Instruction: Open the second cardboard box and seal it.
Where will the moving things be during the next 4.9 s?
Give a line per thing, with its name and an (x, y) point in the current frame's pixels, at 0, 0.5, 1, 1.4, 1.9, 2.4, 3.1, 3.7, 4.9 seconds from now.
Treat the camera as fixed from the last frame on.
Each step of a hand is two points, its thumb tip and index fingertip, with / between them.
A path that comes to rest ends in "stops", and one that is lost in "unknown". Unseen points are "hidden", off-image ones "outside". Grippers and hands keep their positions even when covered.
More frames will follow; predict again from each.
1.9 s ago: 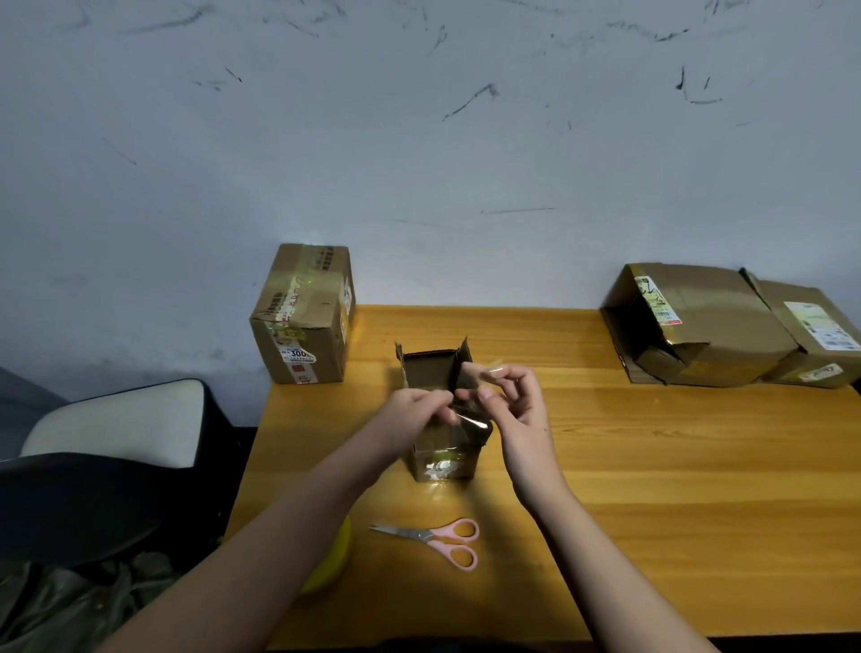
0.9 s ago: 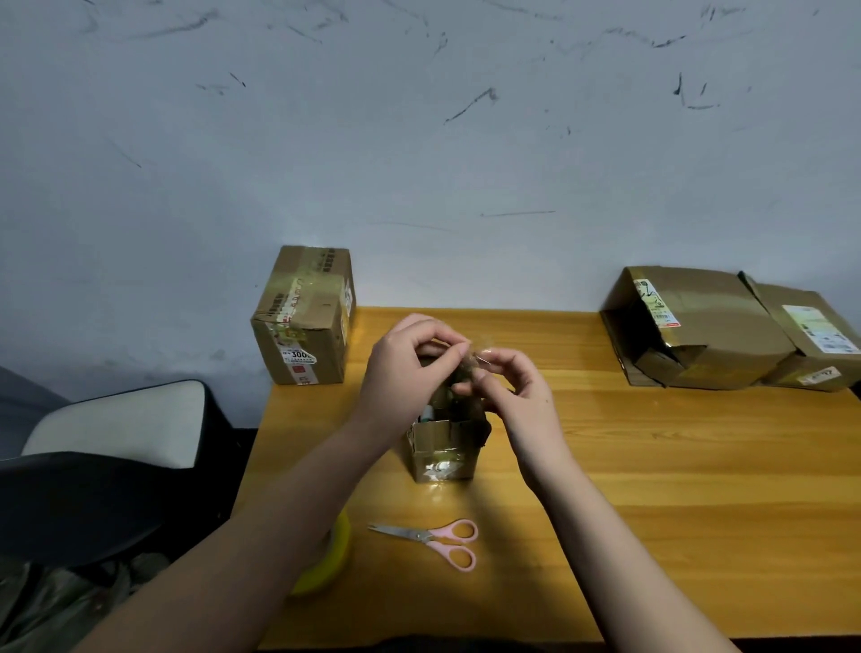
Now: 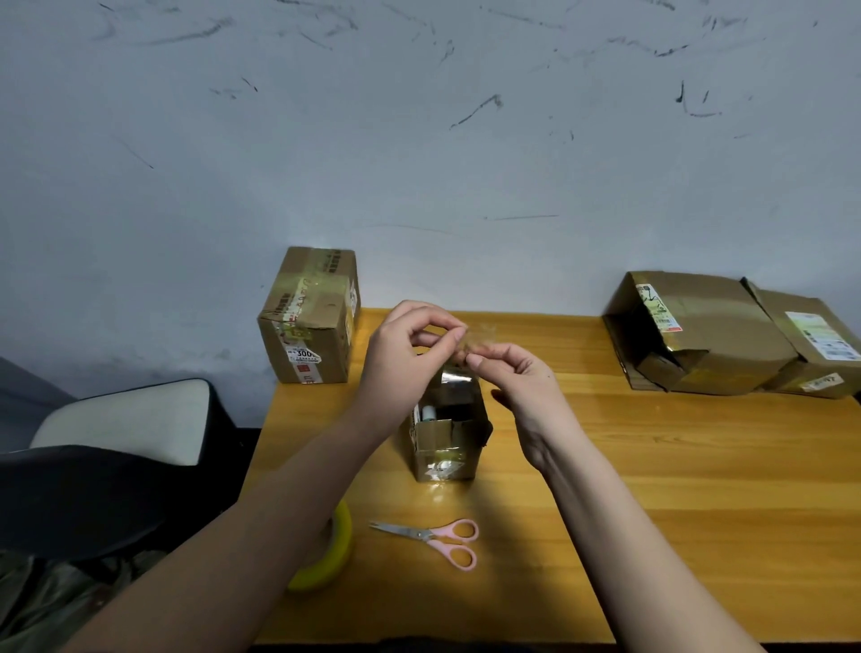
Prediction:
strip of clear tape: (463, 361) (467, 357) (462, 367) (461, 374) (453, 435) (451, 435) (454, 437) (453, 433) (462, 426)
left hand: (457, 330)/(463, 328) (453, 335)/(461, 332) (450, 350)/(460, 340) (447, 346)/(450, 348) (447, 415)/(454, 411) (447, 417)/(452, 417) (440, 417)/(452, 409) (448, 420)/(450, 410) (449, 423)/(451, 415)
right hand: (470, 361)/(472, 351) (465, 378)/(462, 353) (467, 385)/(462, 364) (468, 399)/(461, 367) (472, 444)/(468, 413) (463, 440)/(462, 409) (469, 437)/(470, 408) (465, 437)/(465, 410) (465, 441)/(479, 411)

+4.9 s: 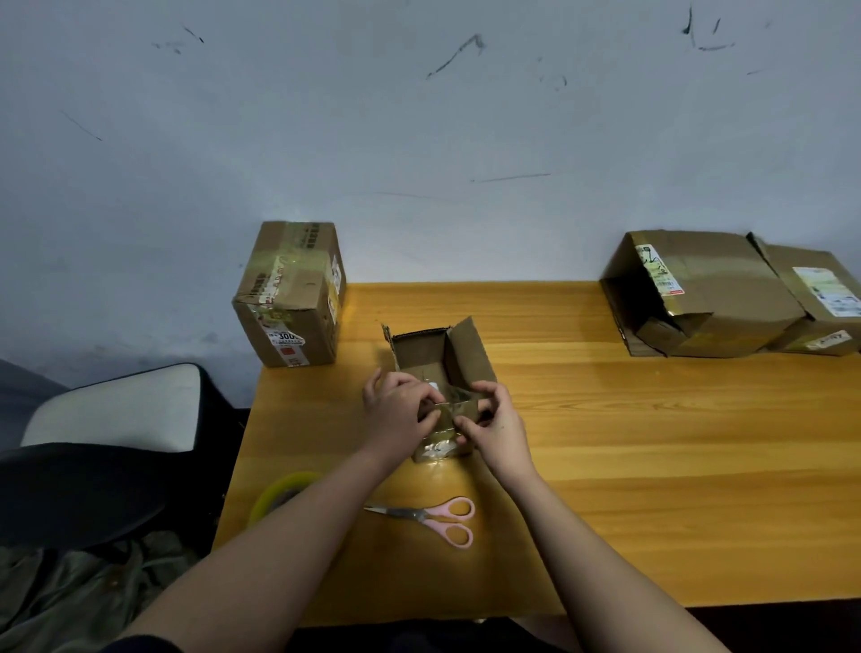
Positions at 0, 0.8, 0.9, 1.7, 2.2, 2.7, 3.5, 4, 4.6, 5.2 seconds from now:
strip of clear tape: (452, 407) (450, 400) (449, 400) (441, 411) (436, 420) (436, 425) hidden hidden hidden hidden
left hand: (438, 404)/(441, 395) (439, 418)/(435, 368) (440, 418)/(435, 374) (422, 438)/(417, 424) (419, 434)/(413, 421) (421, 443)/(417, 427) (422, 439)/(427, 431) (430, 428)/(426, 422) (409, 456)/(404, 444) (412, 430)/(402, 433)
right hand: (457, 421)/(470, 389) (445, 412)/(468, 410) (447, 415)/(468, 409) (445, 421)/(459, 430) (448, 412)/(449, 414) (442, 412)/(455, 415) (442, 406)/(453, 391) (468, 426)/(453, 423) (451, 414)/(448, 415) (431, 422)/(445, 431)

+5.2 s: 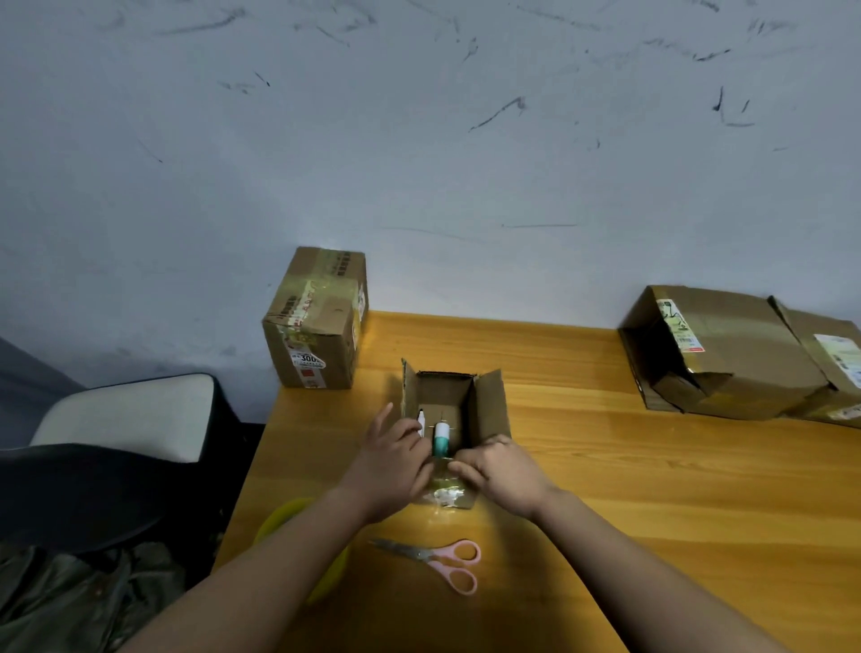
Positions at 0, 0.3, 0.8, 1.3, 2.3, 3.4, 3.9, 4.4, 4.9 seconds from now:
small cardboard box: (448, 434) (452, 424) (449, 408) (455, 388) (461, 380) (460, 364) (457, 386) (451, 451) (451, 451)
yellow tape roll: (301, 549) (301, 549) (301, 549) (301, 549) (301, 549) (301, 549) (301, 549) (307, 556) (318, 525)
left hand: (427, 467)/(416, 468) (416, 482)/(430, 439) (416, 497)/(419, 465) (436, 452)/(431, 414) (447, 447)/(444, 392) (437, 438)/(438, 387) (439, 434)/(438, 401) (343, 506)/(337, 508) (338, 549)/(330, 522)
right hand: (447, 460)/(459, 470) (468, 450)/(457, 418) (455, 418)/(462, 372) (442, 422)/(448, 384) (460, 418)/(457, 390) (462, 416)/(465, 380) (451, 424)/(447, 402) (392, 466)/(383, 463) (368, 515)/(371, 476)

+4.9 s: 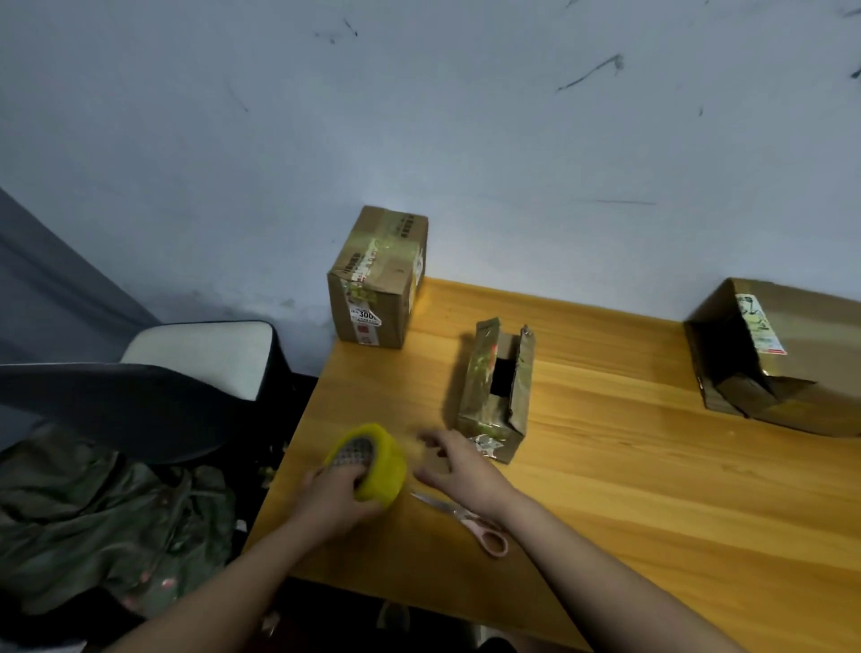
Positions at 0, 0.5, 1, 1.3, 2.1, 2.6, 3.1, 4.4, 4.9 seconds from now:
yellow tape roll: (365, 469) (487, 388) (530, 367) (526, 367) (560, 340) (561, 340) (564, 327) (552, 322) (550, 320)
left hand: (383, 492)/(376, 467) (484, 427)/(480, 378) (527, 407)/(520, 370) (516, 375)/(520, 354) (531, 350)/(555, 330) (538, 360)/(560, 315) (539, 362)/(559, 310) (544, 342)/(537, 317) (541, 349)/(540, 310)
right hand: (414, 466)/(418, 431) (493, 393)/(499, 335) (534, 369)/(534, 354) (516, 373)/(533, 315) (568, 346)/(560, 307) (576, 341)/(539, 334) (583, 337)/(541, 323) (583, 328)/(544, 304) (563, 339)/(578, 291)

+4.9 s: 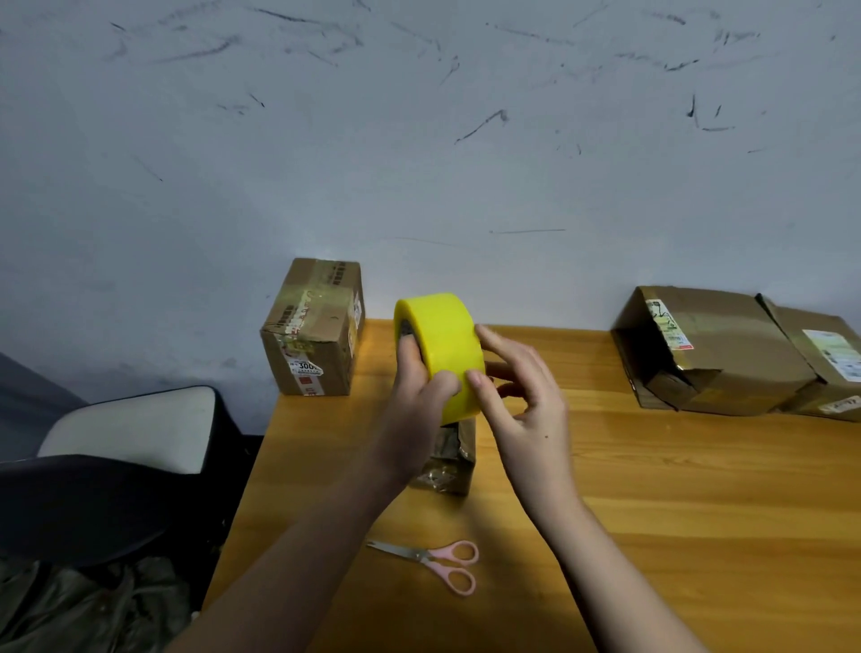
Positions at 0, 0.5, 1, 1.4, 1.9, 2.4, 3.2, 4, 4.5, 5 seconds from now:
yellow tape roll: (440, 357) (433, 345) (434, 355) (432, 353) (436, 358) (435, 359) (441, 357) (443, 392) (452, 403) (441, 396)
left hand: (454, 380)/(453, 343) (463, 370)/(443, 337) (453, 374)/(446, 336) (458, 375)/(444, 345) (462, 378)/(450, 343) (464, 375)/(445, 349) (469, 352)/(461, 347) (478, 393)/(459, 378) (484, 396)/(456, 387) (455, 364)/(449, 375)
right hand: (472, 368)/(478, 323) (471, 363)/(478, 347) (469, 363)/(471, 338) (468, 361)/(473, 359) (472, 359)/(476, 354) (477, 351)/(478, 345) (478, 352)/(479, 352) (482, 365)/(476, 345) (475, 353)/(475, 354) (480, 333)/(478, 333)

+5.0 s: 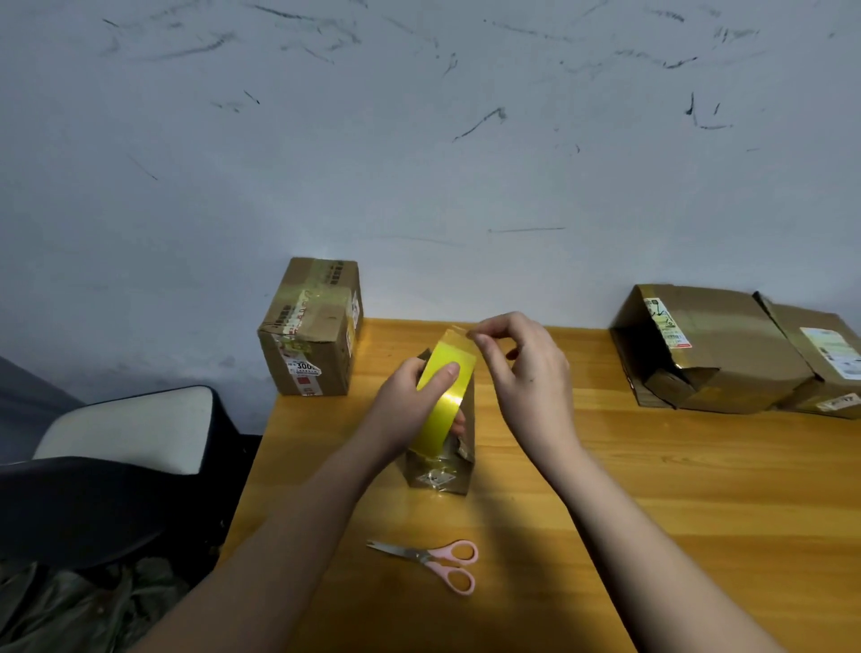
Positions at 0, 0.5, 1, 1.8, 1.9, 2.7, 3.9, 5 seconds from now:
small cardboard box: (443, 459) (443, 459) (443, 459) (443, 459) (452, 371) (445, 350) (432, 325) (430, 318)
yellow tape roll: (441, 397) (460, 389) (425, 405) (419, 427) (424, 430) (440, 441) (458, 438) (454, 438)
left hand: (455, 365)/(448, 376) (484, 381)/(476, 381) (449, 355)/(442, 379) (428, 378)/(434, 401) (434, 378)/(442, 406) (458, 389)/(459, 413) (463, 386)/(467, 398) (458, 380)/(466, 397)
right hand: (480, 333)/(478, 334) (500, 305)/(508, 310) (493, 248)/(501, 257) (466, 343)/(469, 345) (463, 351)/(469, 354) (465, 357)/(471, 358) (437, 354)/(442, 350) (451, 352)/(439, 350)

